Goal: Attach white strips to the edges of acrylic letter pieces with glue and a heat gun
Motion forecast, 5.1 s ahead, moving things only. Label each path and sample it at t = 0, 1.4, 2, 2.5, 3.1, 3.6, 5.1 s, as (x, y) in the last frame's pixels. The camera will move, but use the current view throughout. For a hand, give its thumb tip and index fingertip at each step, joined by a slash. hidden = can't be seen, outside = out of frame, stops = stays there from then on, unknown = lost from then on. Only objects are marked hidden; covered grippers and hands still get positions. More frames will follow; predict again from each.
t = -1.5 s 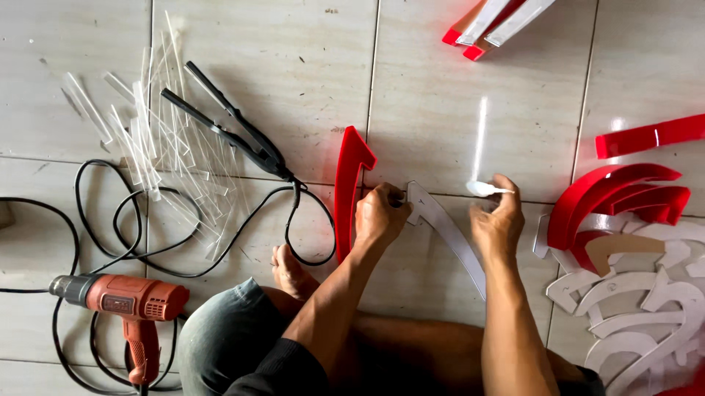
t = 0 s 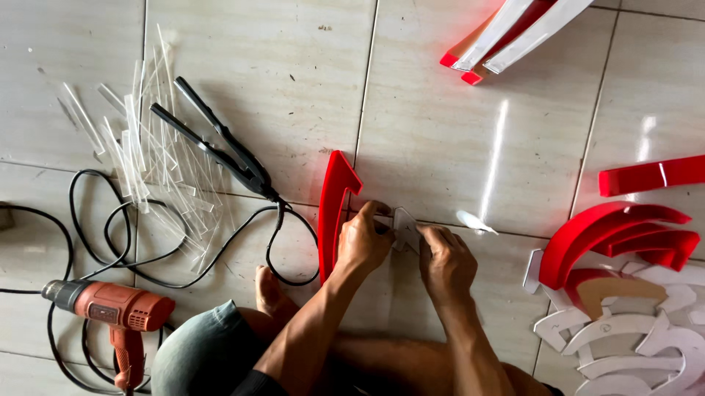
white curved acrylic letter piece: (410, 233) (411, 238) (411, 236) (411, 234) (418, 239) (417, 254) (401, 183)
left hand: (391, 236)/(391, 218) (394, 235)/(402, 212) (391, 233)/(400, 203) (390, 224)/(398, 211) (373, 212)/(374, 183) (339, 193)/(341, 148) (375, 221)/(387, 211)
right hand: (425, 236)/(416, 229) (422, 239)/(417, 236) (420, 237)/(416, 233) (421, 237)/(418, 231) (429, 245)/(434, 228) (425, 278)/(436, 255) (385, 225)/(390, 214)

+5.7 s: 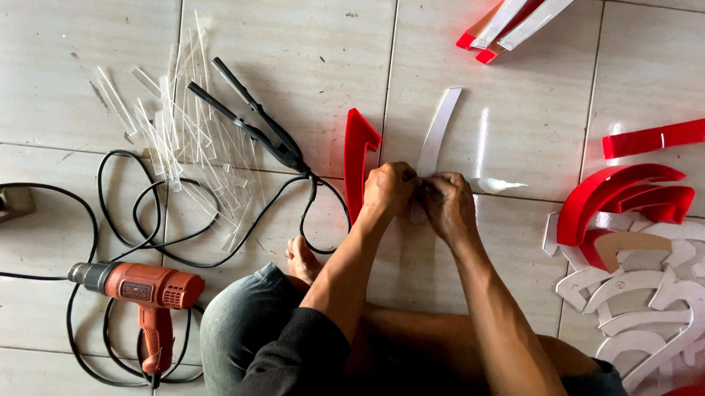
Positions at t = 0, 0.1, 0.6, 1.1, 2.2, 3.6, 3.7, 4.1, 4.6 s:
small white glue bottle: (493, 185) (493, 185) (493, 185) (467, 198) (434, 222) (448, 207) (449, 208) (458, 217) (486, 191)
left hand: (415, 181)/(415, 176) (416, 181)/(415, 176) (418, 182)/(415, 178) (423, 183)/(417, 176) (431, 184)/(421, 178) (427, 185)/(420, 177) (427, 184)/(419, 177) (426, 183)/(416, 176) (418, 183)/(413, 176)
right hand: (418, 192)/(420, 184) (419, 192)/(421, 183) (481, 218)/(497, 208) (459, 210)/(466, 205) (433, 231)/(433, 228) (449, 215)/(443, 203) (451, 217)/(445, 206) (461, 220)/(458, 224) (490, 211)/(474, 201)

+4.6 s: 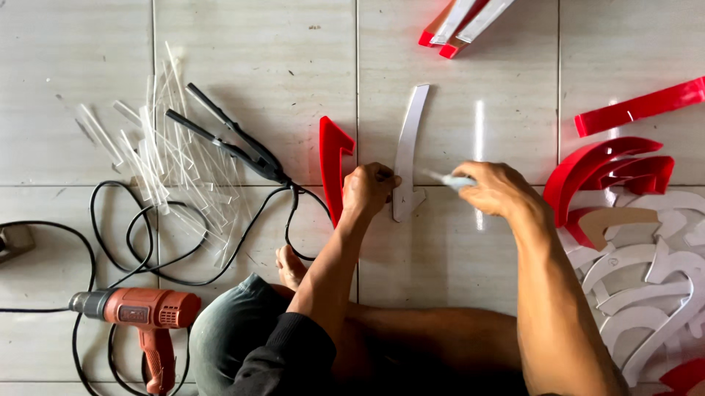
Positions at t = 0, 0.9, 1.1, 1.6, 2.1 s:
small white glue bottle: (457, 181) (468, 170) stops
right hand: (463, 200)/(450, 193) (405, 207)/(434, 184) (393, 208)/(424, 180) stops

